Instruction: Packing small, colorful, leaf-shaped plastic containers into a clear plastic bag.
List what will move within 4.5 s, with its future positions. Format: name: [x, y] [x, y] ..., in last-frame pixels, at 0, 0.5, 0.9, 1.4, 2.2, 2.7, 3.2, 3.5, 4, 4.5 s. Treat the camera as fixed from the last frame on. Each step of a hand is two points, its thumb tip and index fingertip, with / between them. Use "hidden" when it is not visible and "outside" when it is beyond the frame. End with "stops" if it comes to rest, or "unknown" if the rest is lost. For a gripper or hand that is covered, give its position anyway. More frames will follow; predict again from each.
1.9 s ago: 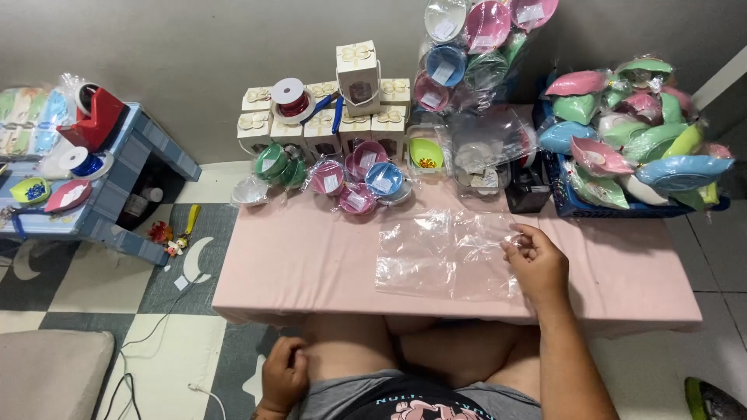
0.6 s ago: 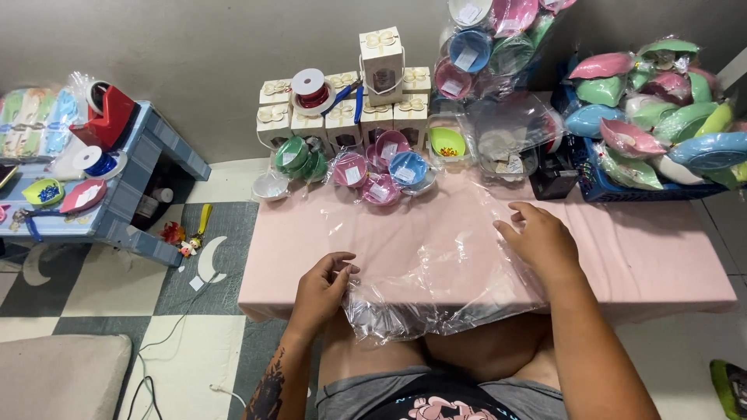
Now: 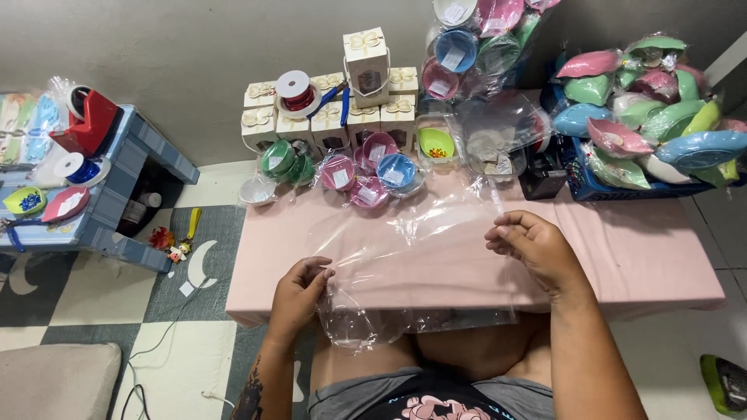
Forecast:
clear plastic bag: [417, 266] [423, 273] [423, 274] [423, 271] [438, 247] [440, 273] [451, 283] [452, 289] [465, 285] [478, 282]
left hand: [329, 273]/[330, 262] [330, 275]/[329, 263] [333, 275]/[331, 263] [333, 272]/[332, 259] [321, 268]/[327, 275] [326, 299]/[342, 289] [376, 310]/[367, 263] [376, 312]/[377, 270] [381, 295]/[371, 250] [390, 264]/[395, 235]
right hand: [501, 229]/[497, 222] [503, 249]/[499, 243] [516, 252]/[508, 247] [511, 255]/[512, 243] [553, 258]/[554, 257] [526, 282]/[517, 274] [546, 281]/[540, 244] [537, 258]/[538, 242] [554, 264]/[571, 243] [561, 273]/[567, 243]

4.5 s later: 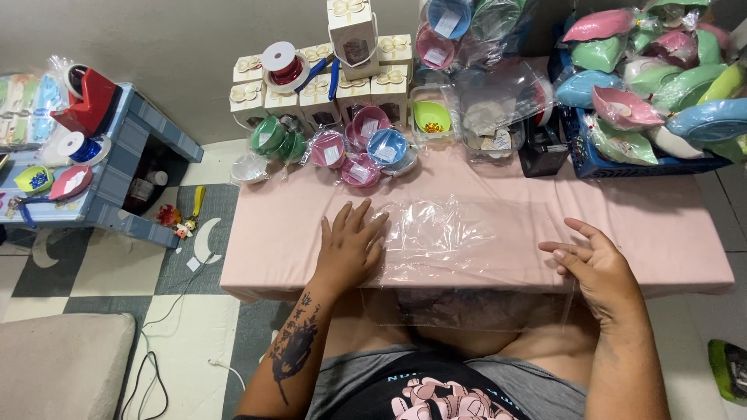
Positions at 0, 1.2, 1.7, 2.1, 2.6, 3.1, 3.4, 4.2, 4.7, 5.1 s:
clear plastic bag: [469, 261] [491, 247] [493, 255] [504, 265] [504, 265] [491, 264] [491, 263] [489, 258] [491, 256] [495, 258]
left hand: [380, 243]/[386, 214] [446, 255]/[433, 211] [463, 260]/[450, 214] [462, 257]/[453, 209] [465, 254]/[460, 206] [417, 247]/[416, 214] [417, 250]/[410, 207] [420, 252]/[407, 199] stops
right hand: [556, 254]/[565, 222] [582, 234]/[606, 199] [613, 271]/[585, 262] [554, 270]/[534, 250] [494, 282]/[474, 257] [463, 265]/[452, 217] [446, 268]/[432, 243] [418, 233]/[405, 214] [415, 277]/[399, 220] [424, 283]/[401, 222]

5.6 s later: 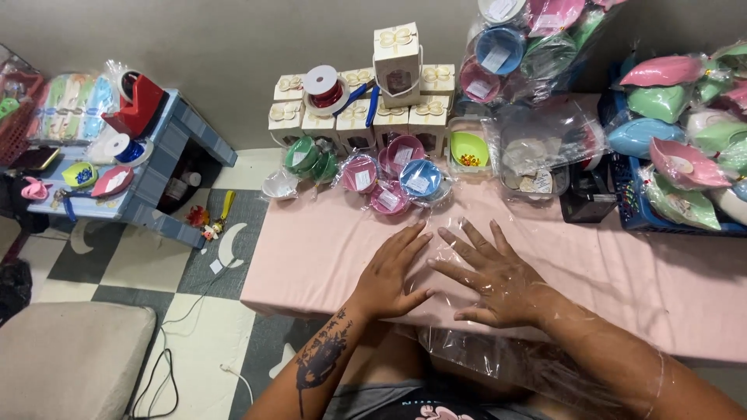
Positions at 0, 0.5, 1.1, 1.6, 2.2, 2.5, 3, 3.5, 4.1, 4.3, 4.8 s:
clear plastic bag: [539, 309] [546, 307] [548, 299] [546, 303] [516, 294] [518, 296] [526, 307] [525, 306] [525, 300] [521, 297] [513, 294]
blue leaf-shaped container: outside outside outside outside outside outside outside outside outside outside [687, 252]
left hand: [437, 293]/[431, 235] [425, 294]/[421, 230] [402, 292]/[411, 226] [386, 280]/[406, 224] [375, 267]/[402, 224] [421, 276]/[417, 232] [429, 282]/[429, 249] [433, 280]/[434, 262] stops
right hand: [454, 322]/[431, 266] [465, 327]/[438, 271] [469, 323]/[442, 266] [469, 335]/[440, 283] [476, 334]/[442, 286] [481, 324]/[453, 279] [490, 324]/[465, 284] [556, 323]/[538, 288] outside outside [694, 272]/[723, 290]

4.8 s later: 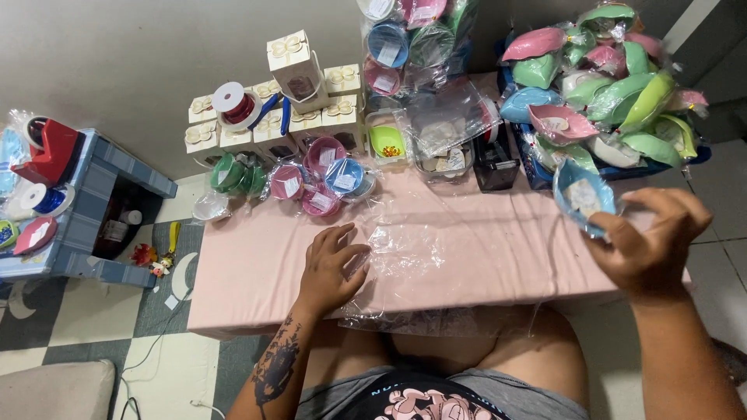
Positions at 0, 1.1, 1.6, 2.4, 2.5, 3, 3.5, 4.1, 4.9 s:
clear plastic bag: [444, 266] [440, 278] [443, 273] [426, 264] [424, 265] [427, 268] [415, 268] [425, 269] [476, 305]
blue leaf-shaped container: [584, 198] [563, 244] [566, 238] [546, 296] [533, 294] [509, 269] [483, 288] [453, 268] [448, 270]
left hand: [366, 267]/[367, 251] [515, 337]/[540, 315] [510, 327]/[504, 318] [468, 295]/[464, 289] [467, 291]/[473, 285] [477, 312]/[478, 309] [470, 317]/[480, 322] [495, 338]/[496, 336] [441, 312]/[447, 280]
right hand: [580, 214]/[600, 225] [574, 266]/[579, 234] [591, 266]/[586, 256] [597, 310]/[583, 310] [580, 306]/[569, 307] [537, 298]/[531, 288] [518, 314]/[504, 309] [495, 315]/[487, 295] [458, 292]/[464, 271]

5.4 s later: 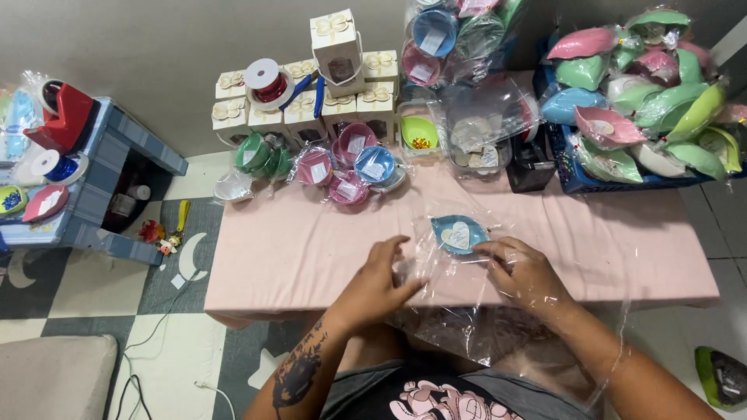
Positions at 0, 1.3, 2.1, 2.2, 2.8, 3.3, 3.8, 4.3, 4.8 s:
clear plastic bag: [508, 292] [509, 287] [505, 285] [501, 286] [505, 281] [512, 275] stops
blue leaf-shaped container: [459, 234] [445, 217] [441, 218] [442, 218] [447, 218] [441, 216] stops
pink leaf-shaped container: [608, 127] [608, 127] [608, 127] [608, 127] [608, 127] [608, 127] [606, 128] [623, 151] [658, 282]
left hand: [423, 284]/[408, 237] [436, 234]/[418, 177] [434, 231]/[429, 198] [442, 238]/[437, 202] [442, 239]/[438, 201] [438, 235]/[431, 198] stops
right hand: [487, 262]/[474, 245] [471, 255]/[458, 232] [458, 249]/[454, 244] [456, 250]/[451, 241] [472, 260]/[460, 243] [682, 254]/[655, 251] [624, 153]/[618, 145] [629, 181]/[633, 172] [677, 314]/[669, 308]

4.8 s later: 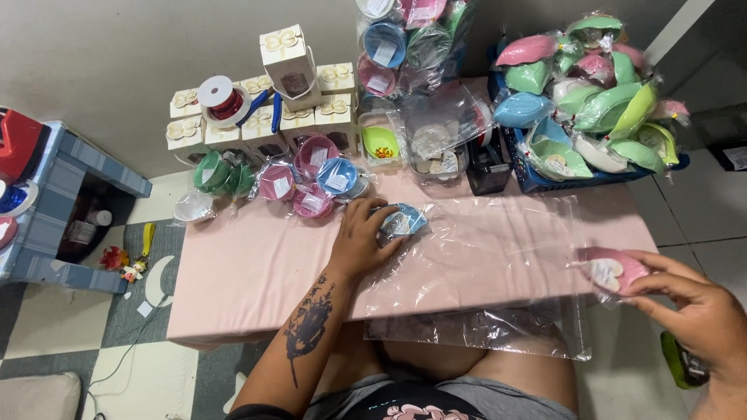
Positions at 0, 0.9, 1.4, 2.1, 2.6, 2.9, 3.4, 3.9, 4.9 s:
pink leaf-shaped container: [614, 272] [469, 237] [428, 249] [417, 256] [404, 253] [404, 253] [408, 257] [400, 258] [404, 253]
left hand: [404, 238]/[396, 208] [406, 235]/[397, 206] [386, 227]/[398, 209] [409, 255]/[410, 219] [412, 272]/[414, 222] [410, 268]/[415, 221] [389, 285]/[362, 235] [398, 332]/[374, 267] [413, 276]/[419, 227]
right hand: [634, 301]/[627, 295] [494, 257]/[483, 242] [454, 270]/[437, 245] [444, 273]/[442, 251] [440, 276]/[444, 272] [430, 274]/[412, 247] [454, 298]/[444, 258] [434, 281]/[437, 264] [421, 258]/[430, 249]

